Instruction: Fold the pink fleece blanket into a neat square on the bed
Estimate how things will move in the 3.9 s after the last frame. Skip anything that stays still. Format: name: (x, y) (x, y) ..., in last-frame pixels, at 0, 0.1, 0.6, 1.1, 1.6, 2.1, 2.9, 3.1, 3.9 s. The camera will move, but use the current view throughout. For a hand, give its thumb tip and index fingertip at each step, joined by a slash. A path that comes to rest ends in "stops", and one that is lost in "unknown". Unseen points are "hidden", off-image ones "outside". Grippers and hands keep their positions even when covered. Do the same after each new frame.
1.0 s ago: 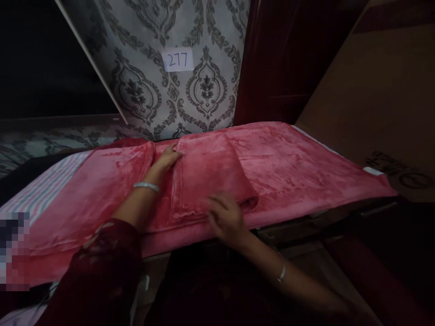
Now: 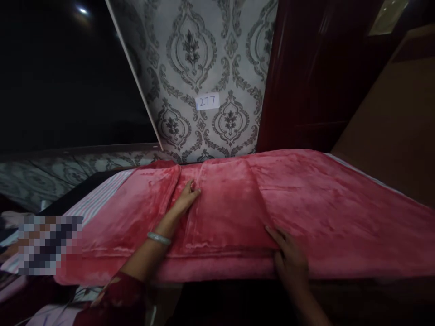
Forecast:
right hand: (281, 251)/(267, 226) (281, 252)/(267, 227) (281, 252)/(269, 226) (282, 253)/(269, 228) (282, 252)/(268, 228) (281, 251)/(269, 229) (281, 251)/(268, 228) (279, 250)/(269, 232) (230, 184)/(231, 175)

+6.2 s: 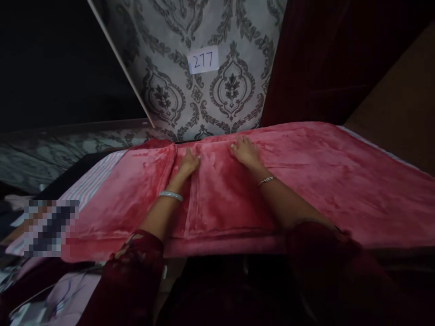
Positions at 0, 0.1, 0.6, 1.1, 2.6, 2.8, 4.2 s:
pink fleece blanket: (185, 188) (184, 188) (184, 188) (185, 190) (174, 196) (174, 197) (215, 186)
right hand: (233, 146)/(237, 137) (231, 151)/(234, 142) (230, 171)/(233, 159) (225, 174)/(228, 160) (194, 181)/(192, 168) (194, 182)/(193, 169) (240, 198)/(234, 184)

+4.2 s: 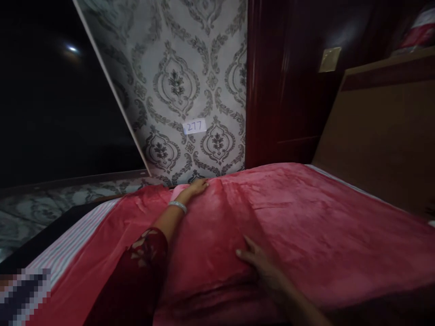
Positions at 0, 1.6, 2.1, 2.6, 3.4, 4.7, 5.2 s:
pink fleece blanket: (212, 235) (231, 236) (232, 235) (218, 224) (194, 214) (208, 246) (209, 248)
left hand: (208, 184)/(211, 183) (236, 186)/(236, 185) unknown
right hand: (237, 250)/(231, 232) (265, 263)/(270, 233) (266, 265)/(267, 237) unknown

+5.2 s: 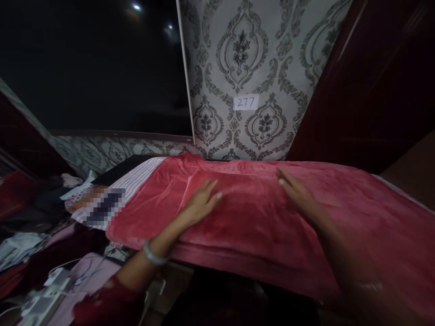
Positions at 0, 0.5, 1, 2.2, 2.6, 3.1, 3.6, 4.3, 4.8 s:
right hand: (275, 181)/(273, 170) (274, 160)/(269, 157) (286, 172)/(274, 167) (287, 175)/(278, 167) (287, 175)/(280, 167) (286, 173)/(277, 165) (270, 161)/(257, 158) (268, 213)/(250, 215) (292, 152)/(282, 150)

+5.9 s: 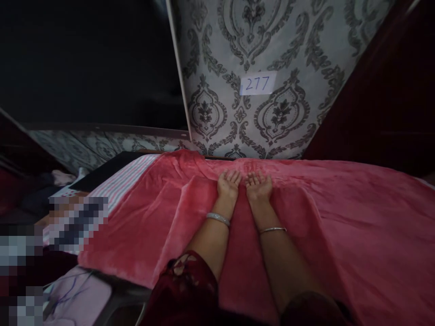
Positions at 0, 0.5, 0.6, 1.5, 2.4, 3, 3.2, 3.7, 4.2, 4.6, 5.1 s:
left hand: (225, 173)/(227, 168) (205, 166)/(204, 161) (197, 164)/(195, 159) (190, 170)/(191, 165) (230, 203)/(238, 200) (246, 250)/(253, 228) (284, 227)/(294, 209) (249, 185)/(246, 176) (246, 183)/(242, 178) (206, 180)/(205, 184) (216, 186)/(212, 175)
right hand: (266, 175)/(259, 171) (268, 174)/(259, 170) (273, 168)/(263, 164) (317, 178)/(299, 171) (275, 192)/(262, 188) (322, 244)/(308, 219) (292, 189)/(293, 173) (269, 182)/(272, 177) (269, 184)/(271, 180) (269, 184)/(270, 180) (251, 206)/(251, 185)

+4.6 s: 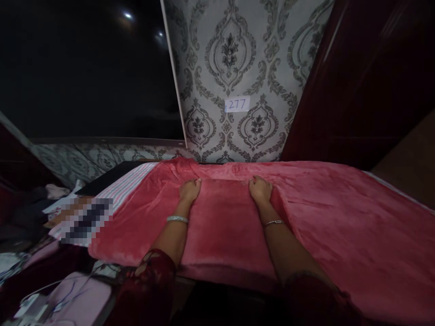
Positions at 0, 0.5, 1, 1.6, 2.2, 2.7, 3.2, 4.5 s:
left hand: (201, 180)/(200, 184) (208, 182)/(205, 175) (228, 247)/(233, 224) (226, 246)/(232, 222) (225, 247)/(231, 223) (223, 244)/(231, 222) (225, 245)/(231, 223) (213, 235)/(210, 213)
right hand: (251, 180)/(253, 178) (236, 194)/(236, 180) (239, 246)/(235, 221) (286, 214)/(286, 196) (267, 192)/(273, 184) (279, 181)/(275, 185) (279, 180)/(275, 182) (266, 243)/(268, 219)

